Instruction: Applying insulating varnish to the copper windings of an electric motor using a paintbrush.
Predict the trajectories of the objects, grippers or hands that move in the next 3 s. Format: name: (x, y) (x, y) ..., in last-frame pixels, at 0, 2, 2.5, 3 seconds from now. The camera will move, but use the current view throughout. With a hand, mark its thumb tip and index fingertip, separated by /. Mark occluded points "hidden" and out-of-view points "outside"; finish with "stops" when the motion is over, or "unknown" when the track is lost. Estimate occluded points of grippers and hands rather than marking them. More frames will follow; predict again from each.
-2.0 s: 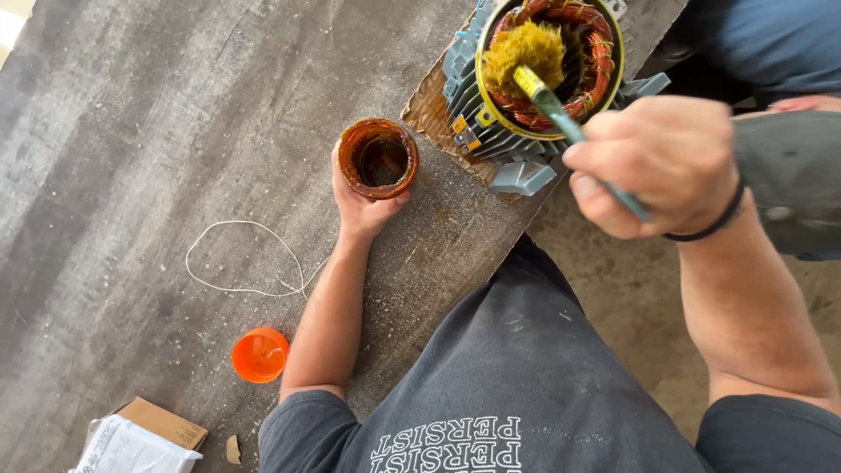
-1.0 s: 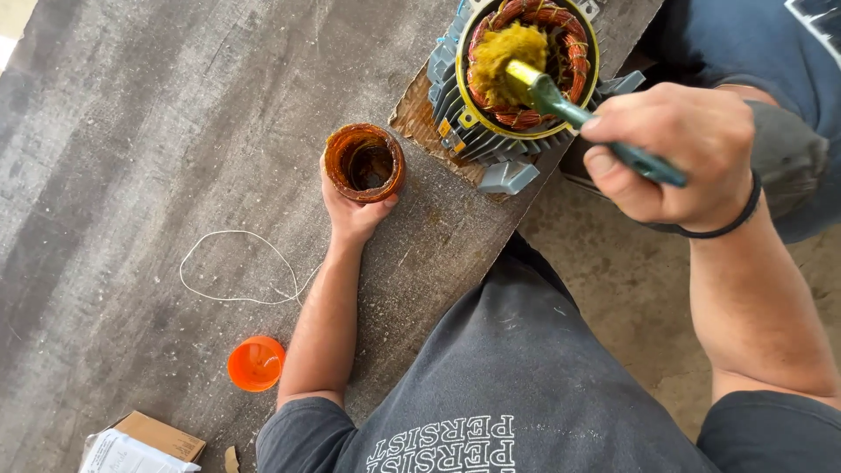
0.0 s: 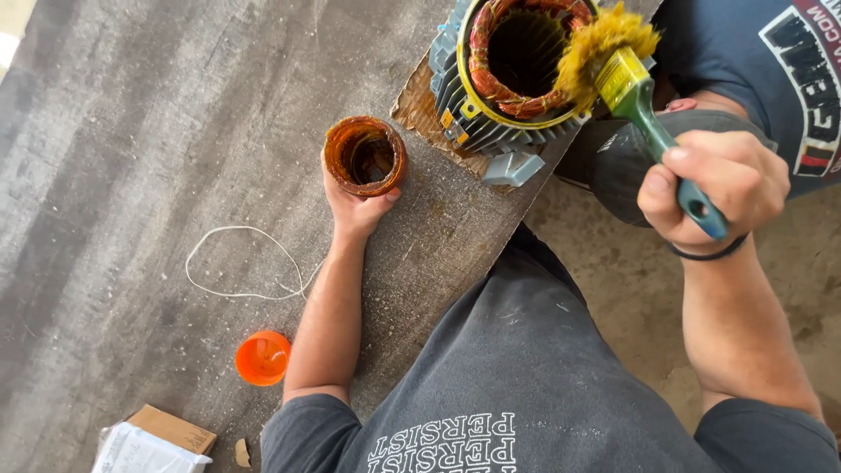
green-handled paintbrush: (641, 116) hidden hidden (548, 28)

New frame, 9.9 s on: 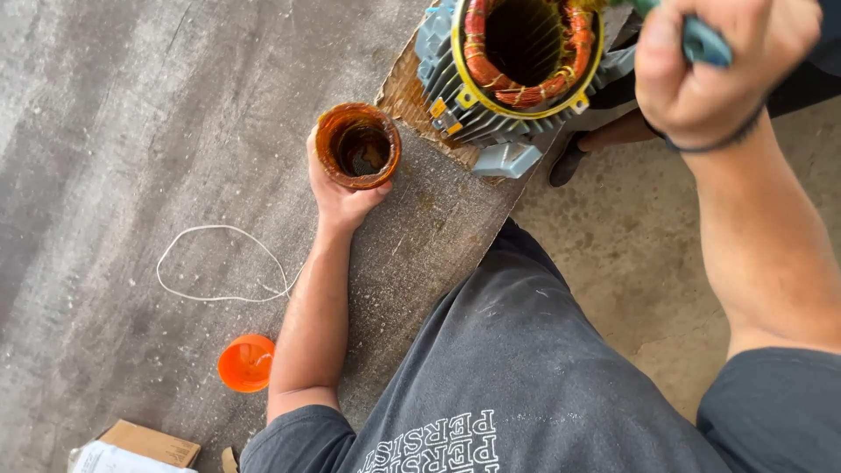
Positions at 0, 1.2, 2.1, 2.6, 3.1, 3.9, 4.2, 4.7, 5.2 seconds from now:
green-handled paintbrush: (664, 16) (565, 159) (535, 17) (684, 22) (567, 60) (807, 126) (731, 147) (699, 181) (636, 236)
amber varnish jar: (357, 146) (360, 144) (360, 143) (357, 149) (361, 149) (351, 146) (353, 144) (356, 142) (436, 192)
left hand: (387, 183)/(333, 115) (388, 184)/(340, 114) (388, 184)/(335, 114) (387, 184)/(335, 116) (389, 186)/(339, 116) (386, 179)/(346, 119) (385, 178)/(342, 116) (388, 182)/(336, 112) (434, 223)/(410, 152)
right hand: (670, 35)/(675, 29) (611, 212)/(615, 216) (549, 74)/(557, 58) (708, 74)/(726, 51) (619, 82)/(630, 63) outside (837, 180)/(809, 158) (794, 217)/(781, 192) (717, 299)/(708, 253)

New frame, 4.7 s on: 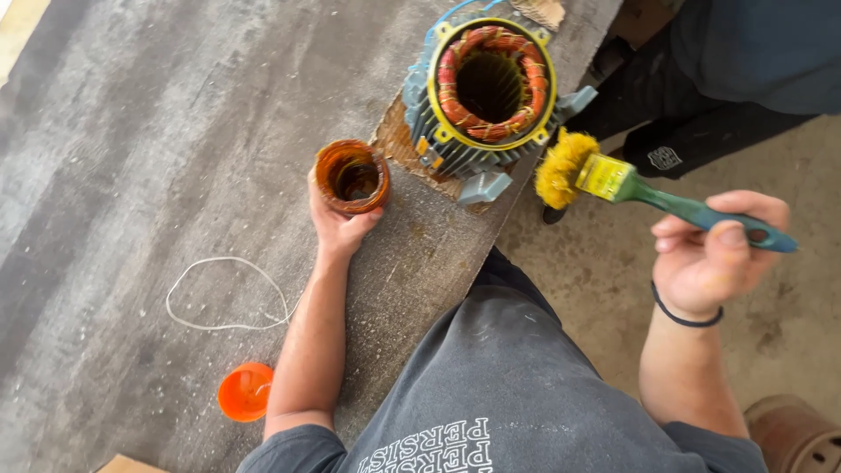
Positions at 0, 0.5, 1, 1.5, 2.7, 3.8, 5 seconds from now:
green-handled paintbrush: (650, 197) (597, 245) (524, 275) (481, 267) (487, 255) (456, 248) (516, 242)
amber varnish jar: (351, 176) (421, 217) (432, 226) (427, 222) (432, 215) (418, 206) (435, 219)
left hand: (380, 210)/(334, 152) (421, 244)/(398, 182) (433, 252)/(413, 192) (435, 252)/(410, 188) (437, 243)/(406, 186) (438, 237)/(387, 175) (443, 247)/(416, 185)
right hand: (730, 221)/(721, 203) (668, 294)/(662, 257) (572, 315)/(566, 302) (514, 310)/(506, 292) (498, 300)/(518, 270) (468, 298)/(465, 262) (570, 234)/(549, 244)

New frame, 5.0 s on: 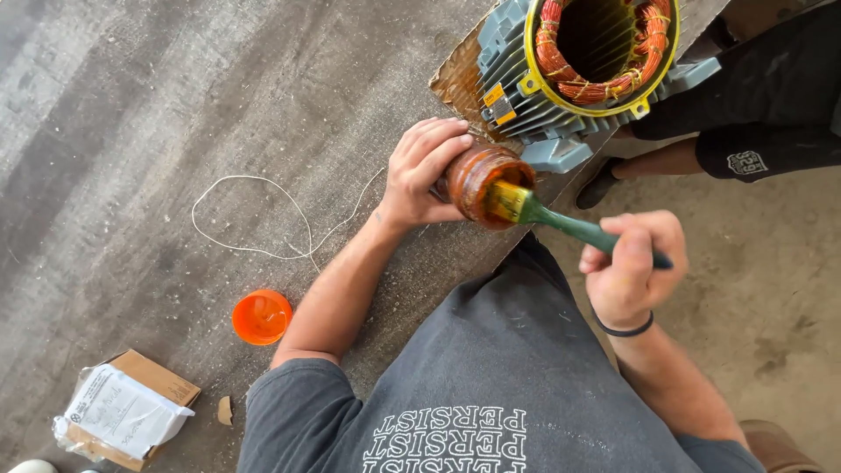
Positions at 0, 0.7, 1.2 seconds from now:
green-handled paintbrush: (568, 226) (578, 211) (626, 178)
amber varnish jar: (484, 183) (492, 166) (480, 148)
left hand: (485, 215)/(472, 141) (498, 198)/(466, 130) (488, 186)/(452, 114)
right hand: (633, 229)/(605, 235) (650, 255)/(629, 220) (772, 202)/(691, 181)

